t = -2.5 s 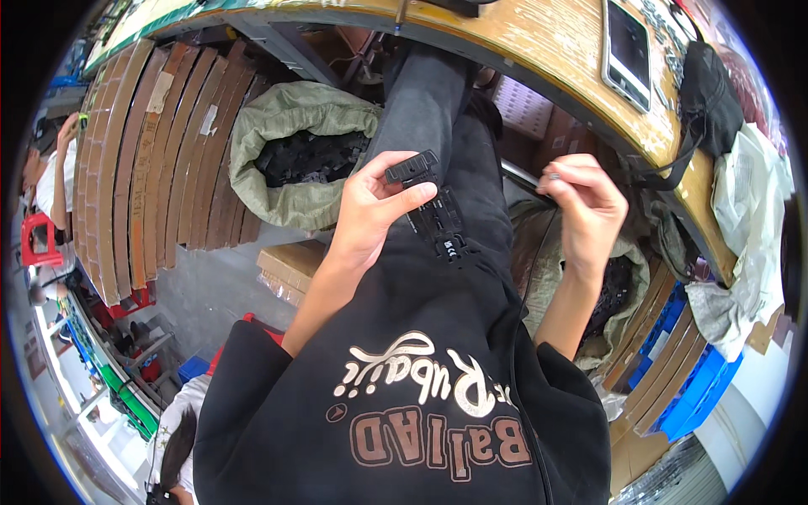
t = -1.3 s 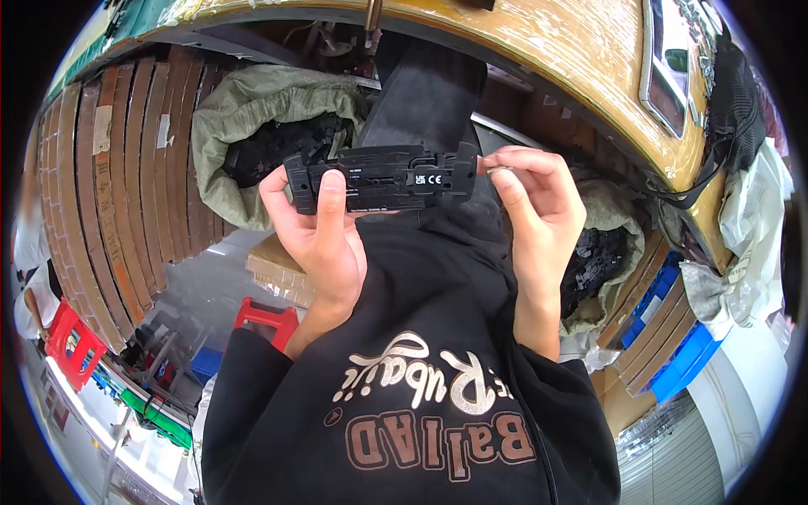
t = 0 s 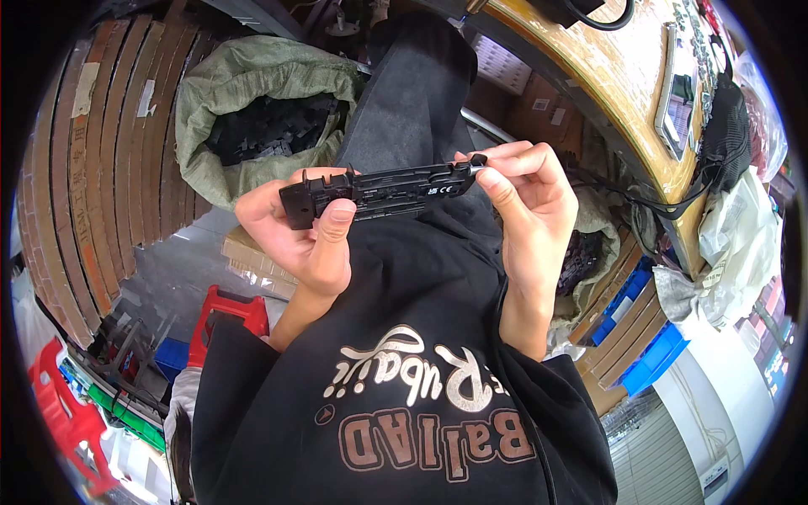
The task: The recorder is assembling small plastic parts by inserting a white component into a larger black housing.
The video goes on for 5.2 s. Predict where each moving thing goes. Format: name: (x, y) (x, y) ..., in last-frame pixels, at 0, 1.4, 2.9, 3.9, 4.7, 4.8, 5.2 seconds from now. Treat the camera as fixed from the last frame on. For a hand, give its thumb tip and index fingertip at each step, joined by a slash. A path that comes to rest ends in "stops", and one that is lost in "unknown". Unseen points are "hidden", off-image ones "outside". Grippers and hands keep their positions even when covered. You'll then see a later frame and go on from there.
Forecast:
black plastic housing: (383, 192) (403, 209) (462, 245) (442, 125) (450, 116) stops
small silvery-white insert: (477, 168) (502, 190) hidden hidden hidden hidden hidden
left hand: (342, 207)/(290, 185) (351, 228)/(283, 207) (489, 205)/(495, 183) (444, 74)/(429, 53) (476, 72)/(437, 38) stops
right hand: (481, 175)/(494, 172) (503, 197)/(523, 194) (492, 199)/(508, 181) (442, 148)/(440, 135) (449, 141)/(446, 124) stops

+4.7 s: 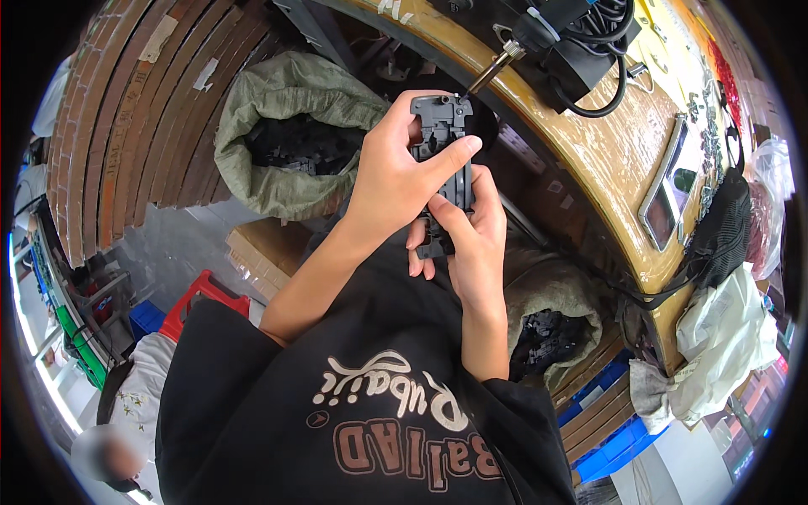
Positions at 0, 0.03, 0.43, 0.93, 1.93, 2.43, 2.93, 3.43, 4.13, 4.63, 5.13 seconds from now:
black plastic housing: (444, 177) (445, 176) (445, 176) (444, 168) (567, 335) hidden hidden hidden hidden hidden hidden
left hand: (474, 143)/(451, 108) (474, 143)/(451, 108) (473, 147)/(453, 107) (473, 136)/(452, 99) (364, 160)/(357, 154) (368, 153)/(360, 146) (371, 149)/(367, 143) (324, 152)/(325, 148) (321, 176)/(317, 170) (286, 145)/(279, 133) (300, 141)/(297, 132)
right hand: (438, 197)/(441, 183) (438, 197)/(441, 183) (438, 197)/(440, 181) (440, 190)/(442, 174) (556, 333)/(560, 339) (566, 325)/(577, 334) (532, 340)/(538, 349) (651, 332)/(660, 329) (717, 173)/(716, 167) (732, 201)/(734, 189) (737, 261)/(740, 254)

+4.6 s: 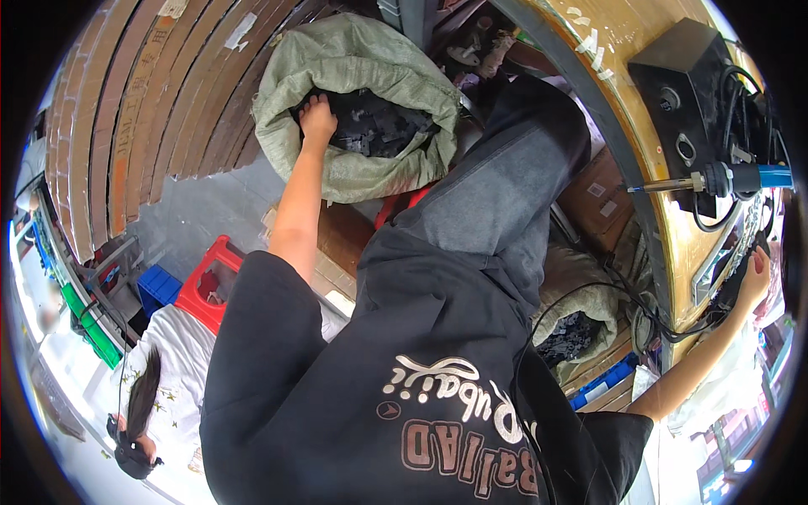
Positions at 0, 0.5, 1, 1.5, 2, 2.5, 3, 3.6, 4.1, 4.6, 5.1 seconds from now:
black plastic housing: hidden (371, 114) (546, 274) (559, 306) (559, 320) (561, 325) (561, 328) (562, 329) (565, 329) stops
small silvery-white insert: hidden hidden (630, 315) (598, 308) (588, 312) (591, 316) (591, 320) (592, 322) (595, 322) (594, 324) hidden
left hand: (331, 114)/(324, 101) (368, 123)/(364, 111) (548, 291)/(572, 260) (560, 326)/(555, 312) (552, 334)/(557, 307) (554, 339)/(560, 313) (553, 342)/(562, 314) (552, 342)/(562, 315) (553, 342)/(563, 313) (555, 343)/(564, 314) (565, 343)/(554, 318)
right hand: (753, 258)/(758, 248) (746, 323)/(749, 317) (631, 321)/(644, 317) (595, 315)/(608, 309) (590, 317)/(599, 311) (591, 318)/(602, 313) (591, 323)/(601, 319) (592, 325)/(603, 321) (595, 323)/(605, 320) (596, 326)/(605, 323) (595, 319)/(592, 310)

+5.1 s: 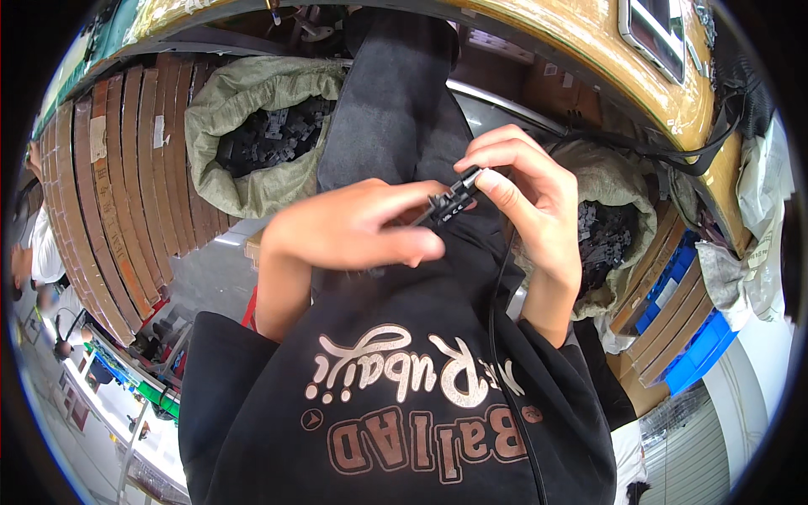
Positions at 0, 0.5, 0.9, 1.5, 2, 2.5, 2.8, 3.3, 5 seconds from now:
black plastic housing: (442, 210) (367, 205) (332, 145) (322, 114) (318, 108) (312, 105) (319, 107) (605, 214) hidden
left hand: (433, 235)/(448, 211) (372, 151)/(395, 146) (323, 97)/(311, 95) (304, 55)/(305, 51) (305, 50)/(300, 52) (296, 47)/(299, 43) (310, 51)/(306, 51) (366, 118)/(371, 117) (266, 141)/(255, 146)
right hand: (481, 180)/(466, 171) (411, 134)/(402, 110) (347, 168)/(352, 142) (339, 132)/(342, 105) (337, 127)/(340, 102) (329, 127)/(335, 98) (339, 126)/(340, 104) (591, 220)/(606, 222) unknown

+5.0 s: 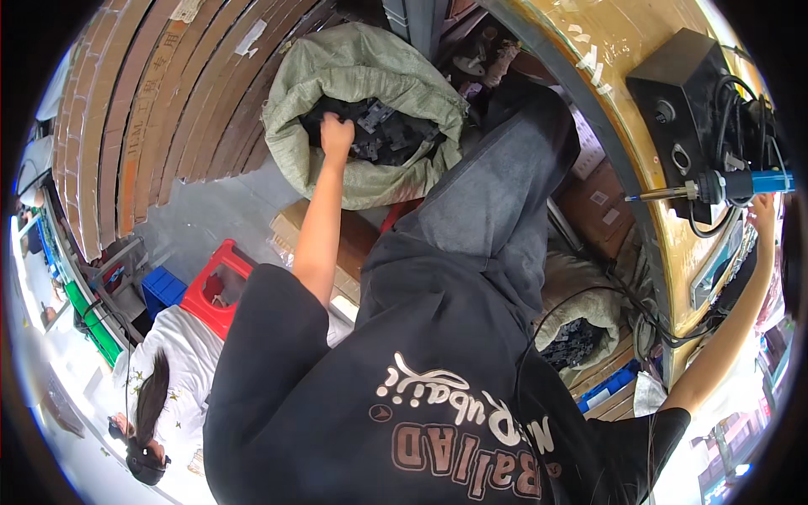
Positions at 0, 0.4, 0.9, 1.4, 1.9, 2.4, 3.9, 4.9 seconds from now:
black plastic housing: hidden hidden (309, 122) (424, 186) (563, 324) (571, 344) (533, 289) (577, 250)
left hand: (349, 122)/(332, 119) (359, 99)/(327, 99) (338, 109)/(334, 124) (405, 215)/(432, 201) (543, 349)/(538, 341) (542, 352)/(554, 337) (560, 278)/(563, 253) (611, 228)/(605, 203)
right hand: (750, 186)/(750, 182) (753, 200)/(751, 202) (761, 214)/(761, 210) (755, 299)/(764, 289) (612, 338)/(626, 333) (609, 341)/(622, 338) (586, 283)/(597, 266) (576, 270)/(573, 264)

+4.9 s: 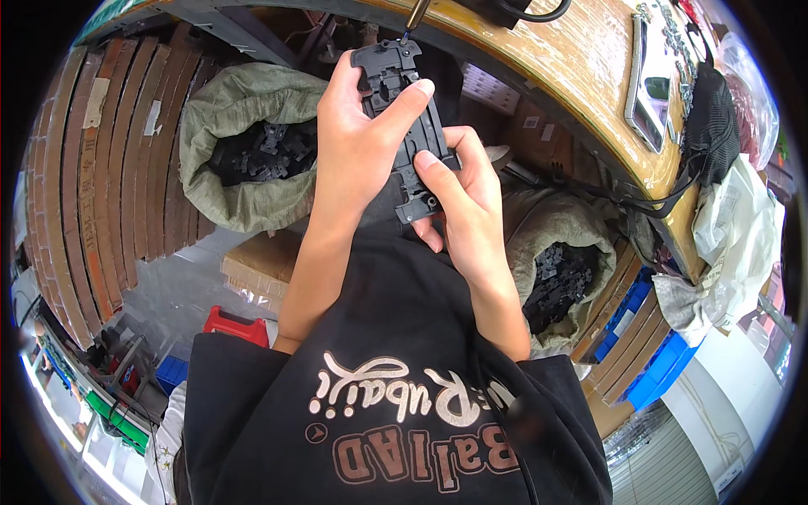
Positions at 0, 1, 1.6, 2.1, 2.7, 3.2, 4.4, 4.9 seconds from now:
black plastic housing: (407, 133) (397, 118) (461, 160) (570, 281) hidden hidden hidden hidden
black plastic housing: hidden hidden hidden hidden hidden hidden (239, 172) (379, 269)
left hand: (427, 86)/(406, 69) (419, 72)/(397, 60) (431, 129)/(399, 109) (361, 143)/(347, 132) (303, 161)/(302, 154) (277, 160)/(272, 159) (246, 181)/(243, 177) (372, 238)/(389, 230)
right hand: (422, 155)/(426, 154) (417, 141)/(418, 145) (470, 185)/(482, 179) (562, 282)/(574, 288) (693, 122)/(698, 107) (692, 97)/(689, 88) (689, 88)/(692, 83) (695, 99)/(701, 96)

